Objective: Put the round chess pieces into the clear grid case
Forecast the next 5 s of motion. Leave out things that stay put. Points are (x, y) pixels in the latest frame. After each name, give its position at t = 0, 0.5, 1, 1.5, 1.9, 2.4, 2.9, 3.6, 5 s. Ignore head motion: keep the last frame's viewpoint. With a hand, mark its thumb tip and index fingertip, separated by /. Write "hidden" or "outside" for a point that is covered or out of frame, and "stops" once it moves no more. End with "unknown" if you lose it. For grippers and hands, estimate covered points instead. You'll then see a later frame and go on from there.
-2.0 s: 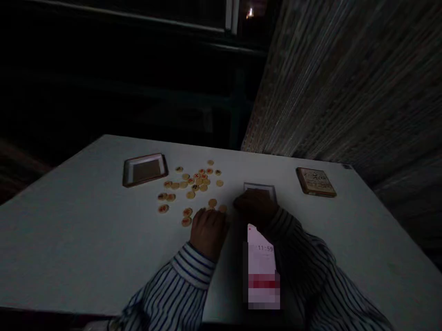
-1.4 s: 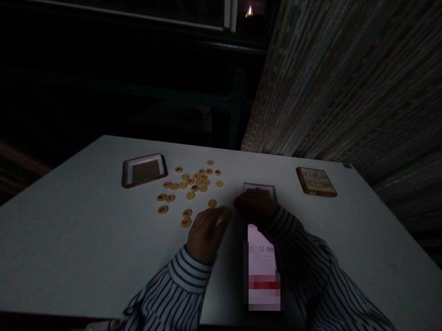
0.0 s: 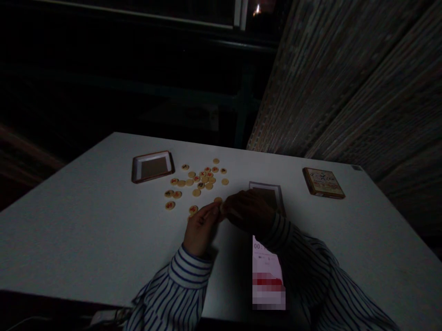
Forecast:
round wooden chess piece, black character: hidden (204, 226) (205, 226) (204, 225) (189, 216) (197, 219) (200, 208) (205, 200) hidden
left hand: (219, 209)/(220, 203) (190, 208)/(189, 203) (205, 232)/(206, 220) (205, 230)/(207, 221) (190, 220)/(191, 213) (193, 221)/(195, 214) (189, 212)/(192, 208) (186, 214)/(189, 207) (213, 201)/(214, 190)
right hand: (227, 215)/(225, 210) (230, 223)/(230, 221) (229, 223)/(230, 219) (226, 221)/(227, 219) (221, 218)/(221, 217) (201, 224)/(203, 219) (201, 214)/(204, 208) (212, 198)/(212, 195) (217, 191)/(217, 195)

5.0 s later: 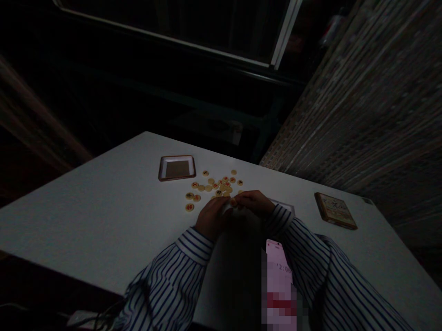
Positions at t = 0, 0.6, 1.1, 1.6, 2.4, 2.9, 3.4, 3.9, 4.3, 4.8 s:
left hand: (230, 209)/(231, 199) (231, 207)/(232, 200) (225, 208)/(225, 199) (229, 213)/(229, 210) (233, 217)/(231, 212) (237, 219)/(232, 219) (235, 215)/(235, 210) (229, 206)/(228, 201) stops
right hand: (235, 200)/(233, 204) (233, 201)/(231, 199) (239, 202)/(236, 202) (234, 204)/(235, 203) (237, 201)/(237, 201) (244, 200)/(241, 199) (247, 201)/(243, 198) (246, 197)/(241, 194) (234, 210)/(231, 200) (232, 214)/(228, 203)

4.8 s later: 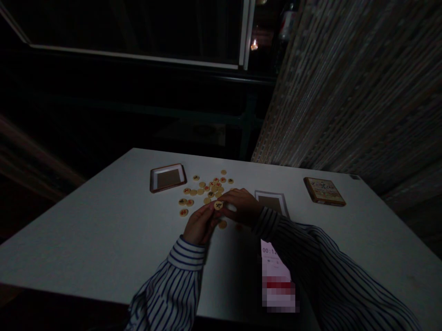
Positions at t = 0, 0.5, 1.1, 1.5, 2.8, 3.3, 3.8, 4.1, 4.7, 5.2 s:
round wooden chess piece, black character: (218, 205) (222, 207) (233, 205) (243, 203) hidden hidden hidden hidden hidden hidden
left hand: (216, 206)/(219, 201) (221, 208)/(222, 200) (234, 207)/(230, 201) (247, 205)/(242, 203) (257, 200)/(258, 197) (255, 205)/(256, 202) (260, 210)/(264, 206) (260, 211)/(263, 207) (260, 212)/(262, 210) (261, 212)/(264, 211)
right hand: (221, 212)/(217, 203) (227, 213)/(220, 203) (257, 194)/(252, 186) (260, 197)/(254, 191) (259, 203)/(257, 198) (264, 204)/(264, 204) (264, 211)/(264, 210) (263, 212)/(264, 214) stops

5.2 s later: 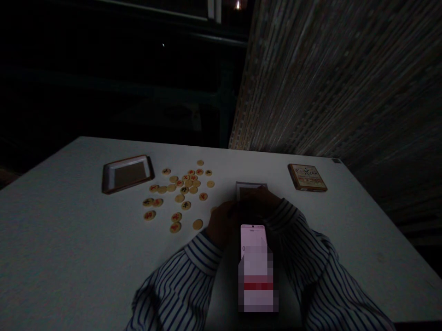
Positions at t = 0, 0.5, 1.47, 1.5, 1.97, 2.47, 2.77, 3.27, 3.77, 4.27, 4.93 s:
left hand: (241, 208)/(245, 206) (240, 208)/(244, 206) (240, 209)/(244, 206) (240, 209)/(243, 205) (240, 209)/(242, 203) (231, 210)/(232, 203) (222, 228)/(225, 217) (228, 250)/(233, 244) (227, 249)/(231, 245) (179, 235)/(183, 227) (174, 218)/(179, 213)
right hand: (245, 207)/(246, 209) (245, 208)/(246, 211) (246, 208)/(245, 211) (246, 208)/(245, 211) (248, 205)/(249, 205) (264, 201)/(261, 200) (276, 210)/(270, 204) (274, 213)/(270, 208) (276, 215)/(270, 209) (241, 217)/(239, 217) (198, 226)/(206, 221)

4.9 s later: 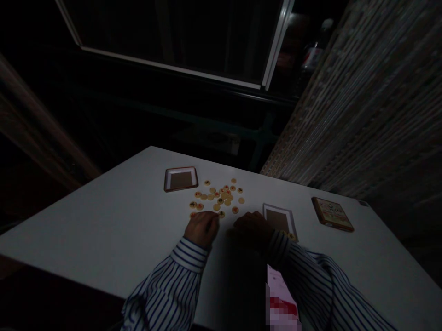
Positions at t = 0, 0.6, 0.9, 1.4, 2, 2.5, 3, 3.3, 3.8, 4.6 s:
left hand: (217, 220)/(219, 217) (217, 221)/(219, 219) (218, 223)/(221, 219) (227, 229)/(227, 218) (227, 226)/(228, 220) (228, 226)/(227, 225) (228, 226)/(227, 225) (227, 226)/(227, 226) (228, 224)/(228, 222) (241, 218)/(243, 211)
right hand: (233, 232)/(238, 230) (230, 236)/(231, 235) (233, 229)/(231, 230) (229, 219)/(229, 224) (232, 218)/(231, 222) (246, 213)/(244, 213) (249, 222)/(246, 219) (247, 224)/(247, 222) (247, 228)/(246, 226) (250, 217)/(247, 217)

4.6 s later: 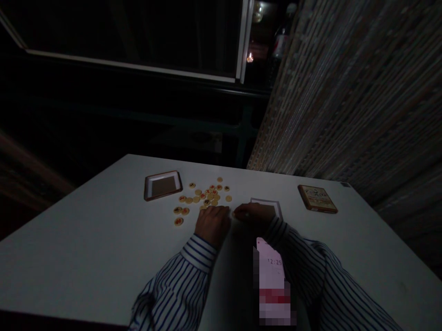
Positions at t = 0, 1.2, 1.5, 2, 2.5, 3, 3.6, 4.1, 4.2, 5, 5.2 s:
round wooden chess piece: (233, 214) (230, 218) (235, 214) (236, 212) (239, 209) (251, 200) (252, 204) hidden hidden hidden hidden
left hand: (227, 217)/(229, 210) (236, 215)/(235, 208) (239, 216)/(236, 210) (240, 215)/(235, 209) (242, 211)/(238, 207) (251, 201)/(248, 197) (250, 204)/(250, 201) (252, 206)/(253, 204) stops
right hand: (237, 215)/(235, 215) (254, 198)/(251, 198) (254, 200)/(251, 199) (251, 205)/(248, 202) (253, 206)/(249, 204) (259, 202)/(255, 201) (259, 204)/(255, 203) (257, 206)/(255, 205) (258, 206)/(255, 205) (255, 209)/(252, 205) (257, 209)/(255, 208)

